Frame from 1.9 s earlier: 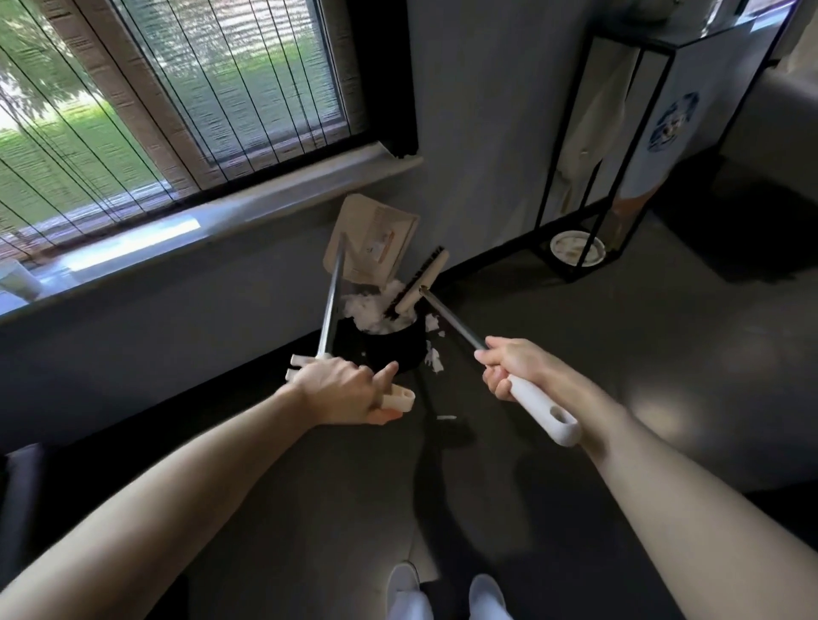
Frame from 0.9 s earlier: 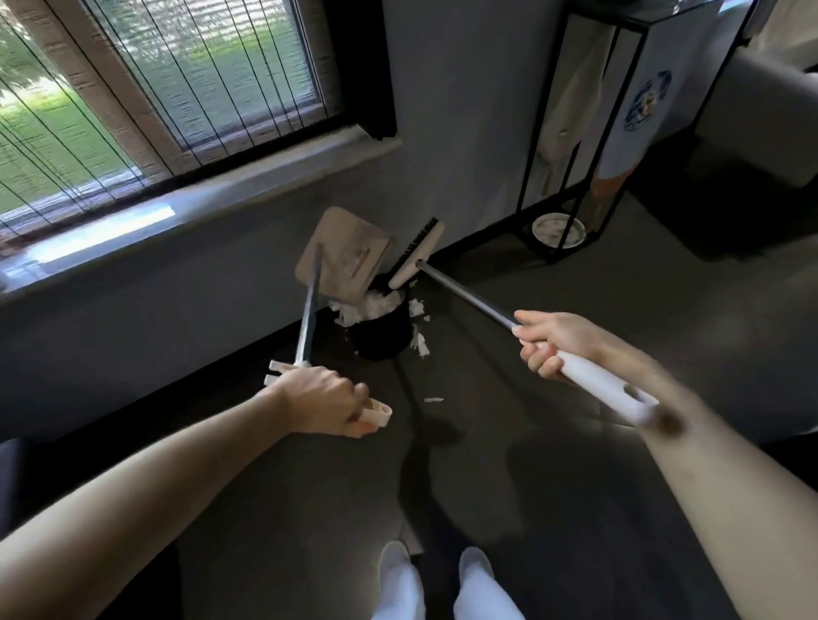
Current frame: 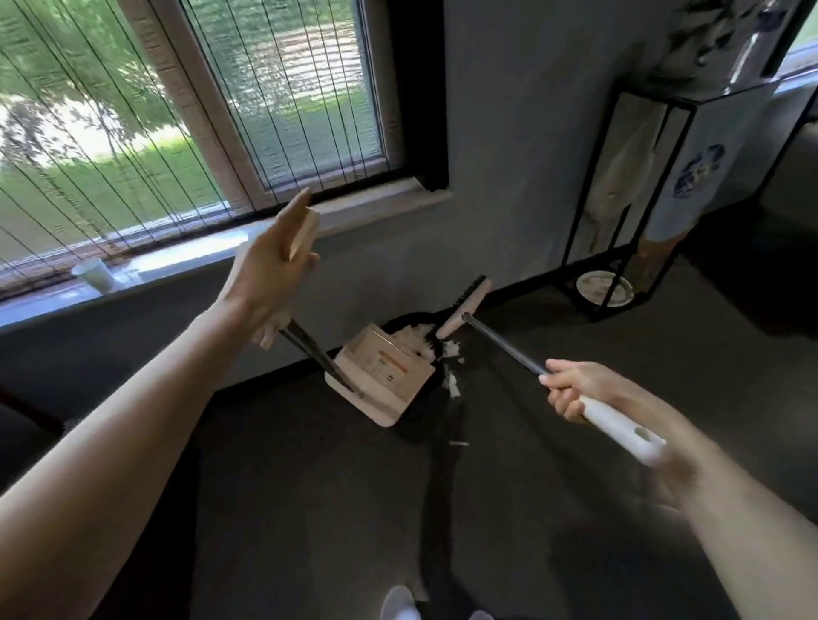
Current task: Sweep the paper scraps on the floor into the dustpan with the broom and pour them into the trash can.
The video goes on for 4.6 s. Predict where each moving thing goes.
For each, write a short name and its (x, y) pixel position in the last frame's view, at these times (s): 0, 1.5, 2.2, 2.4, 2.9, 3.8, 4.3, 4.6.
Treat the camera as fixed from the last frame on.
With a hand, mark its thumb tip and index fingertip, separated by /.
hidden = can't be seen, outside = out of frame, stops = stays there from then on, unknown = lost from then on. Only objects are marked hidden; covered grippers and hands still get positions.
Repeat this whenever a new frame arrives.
broom with metal shaft and white grip: (511, 349) (505, 257) (516, 245) (503, 244) (520, 247) (520, 303) (524, 301) (508, 344)
beige long-handled dustpan: (377, 375) (462, 316) (474, 296) (468, 291) (469, 306) (446, 355) (429, 380) (438, 387)
pile of white paper scraps: (451, 380) (451, 380) (451, 380) (451, 380) (451, 380) (457, 358) (463, 340) (459, 344)
left hand: (315, 250)/(304, 182) (415, 299)/(400, 275) (417, 274)/(397, 258) (413, 280)/(393, 262) (412, 285)/(393, 265) (380, 329)/(360, 309) (370, 368)/(362, 332) (387, 388)/(381, 350)
right hand: (540, 382)/(537, 363) (528, 260)/(520, 267) (541, 239)/(527, 247) (522, 244)/(519, 250) (548, 237)/(529, 241) (551, 297)/(539, 306) (553, 305)/(548, 308) (538, 354)/(525, 352)

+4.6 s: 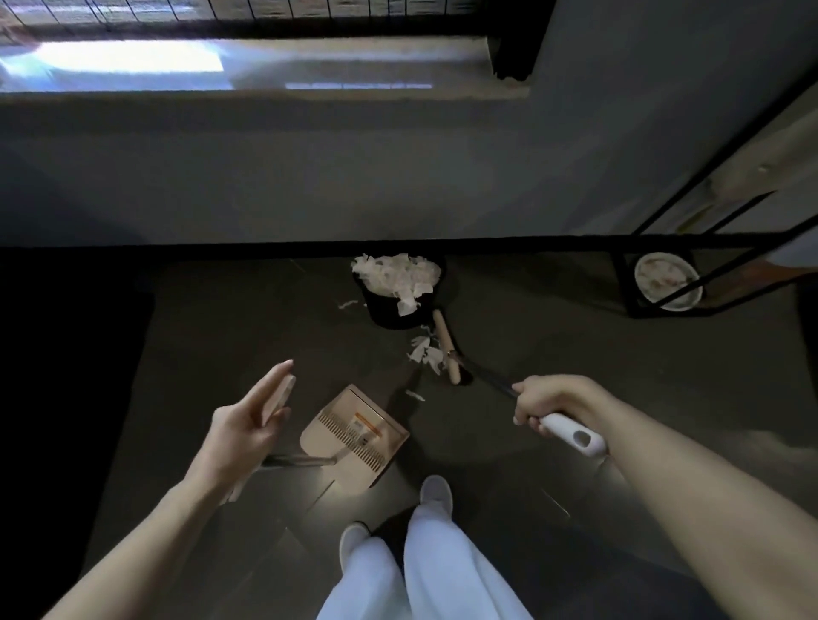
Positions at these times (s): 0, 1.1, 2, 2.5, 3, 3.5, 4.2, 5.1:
broom with metal shaft and white grip: (492, 380) (418, 488) (287, 310) (258, 266) (224, 241) (240, 215) (234, 209) (210, 212)
beige long-handled dustpan: (353, 438) (330, 464) (194, 350) (139, 262) (95, 225) (109, 180) (140, 176) (131, 164)
pile of white paper scraps: hidden hidden hidden (337, 248) (337, 248) (301, 222) (200, 146) (144, 144)
left hand: (284, 411)/(287, 360) (290, 398)/(288, 350) (147, 303)/(132, 251) (118, 214)/(109, 160) (93, 182)/(97, 136) (113, 155)/(118, 112) (151, 144)/(171, 114) (157, 130)/(172, 95)
right hand: (522, 421)/(509, 397) (459, 546)/(440, 490) (302, 347)/(310, 318) (256, 298)/(281, 277) (209, 263)/(229, 263) (227, 246)/(215, 248) (214, 233)/(223, 231) (176, 236)/(219, 235)

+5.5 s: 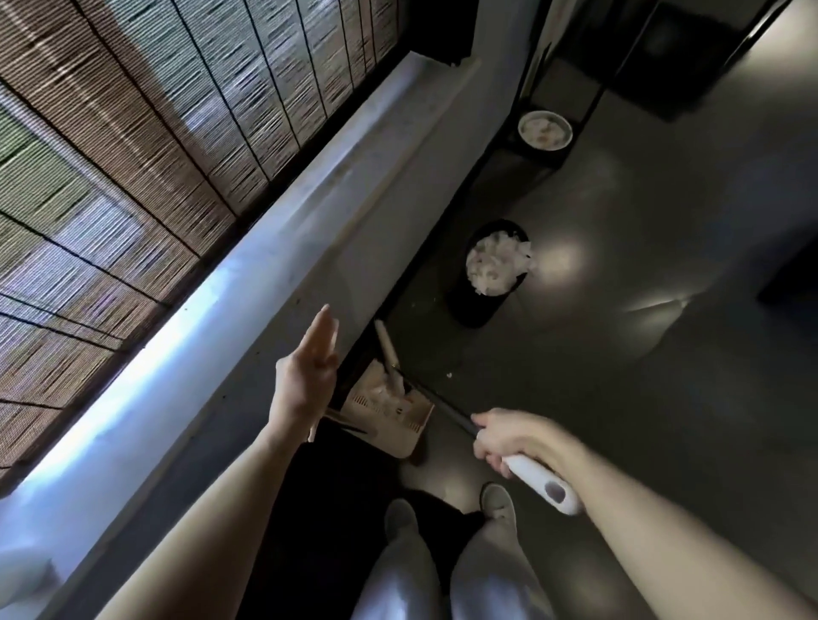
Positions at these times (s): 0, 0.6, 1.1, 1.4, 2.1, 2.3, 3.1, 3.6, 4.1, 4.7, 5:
broom with metal shaft and white grip: (450, 410) (508, 315) (483, 305) (502, 369) (501, 469) (502, 477) (444, 427) (547, 441) (757, 419) outside outside
beige long-handled dustpan: (386, 410) (422, 373) (435, 332) (432, 360) (421, 473) (417, 481) (379, 433) (417, 455) (573, 492) (749, 386) (740, 373)
left hand: (330, 358)/(325, 311) (374, 343)/(369, 296) (379, 301)/(382, 250) (387, 311)/(382, 268) (371, 410)/(371, 361) (374, 418)/(372, 369) (323, 387)/(318, 335) (367, 389)/(365, 331) (520, 413)/(550, 329) (713, 428)/outside (712, 492)/outside
right hand: (482, 452)/(468, 419) (543, 353)/(530, 336) (515, 351)/(502, 350) (549, 408)/(519, 381) (547, 531)/(518, 485) (559, 537)/(528, 489) (491, 480)/(467, 438) (606, 521)/(584, 451) outside/(801, 434) outside outside

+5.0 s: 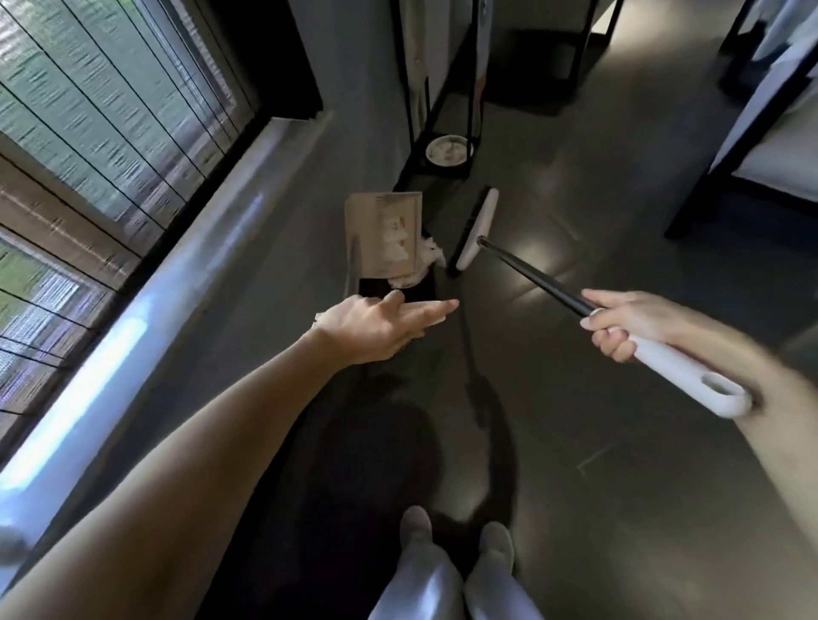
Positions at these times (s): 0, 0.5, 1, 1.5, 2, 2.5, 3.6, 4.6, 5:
broom with metal shaft and white grip: (543, 281) (520, 271) (512, 278) (523, 286) (517, 287) (529, 297) (522, 293) (420, 275) (355, 228)
beige long-handled dustpan: (382, 236) (396, 225) (400, 225) (390, 229) (366, 212) (401, 233) (373, 273) (323, 289) (311, 293)
left hand: (421, 325)/(449, 287) (451, 327)/(483, 293) (454, 305)/(436, 308) (430, 345)/(408, 329) (412, 379)/(383, 352) (432, 405)/(411, 373) (356, 252)/(325, 260) unknown
right hand: (580, 323)/(573, 289) (552, 315)/(548, 285) (545, 320)/(542, 287) (553, 325)/(549, 295) (549, 322)/(544, 296) (564, 331)/(556, 305) (559, 320)/(546, 296) (410, 217)/(409, 179) (354, 205)/(348, 173)

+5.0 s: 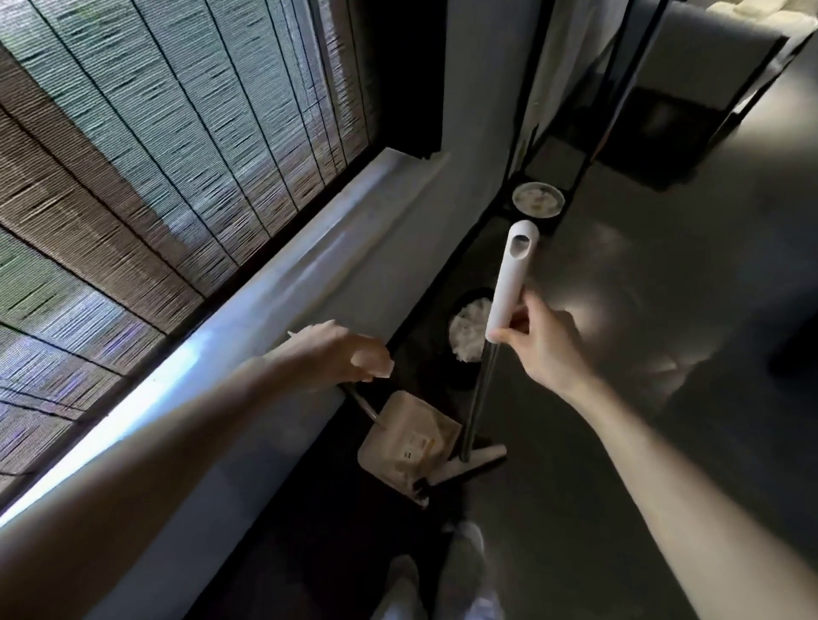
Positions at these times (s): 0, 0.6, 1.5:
broom with metal shaft and white grip: (486, 371) (392, 311) (345, 295)
beige long-handled dustpan: (408, 444) (372, 379) (328, 363)
left hand: (384, 373)/(387, 365) (346, 324)/(354, 312) (315, 317)/(305, 289)
right hand: (488, 333)/(500, 303) (371, 293)/(376, 277) (328, 271)/(330, 256)

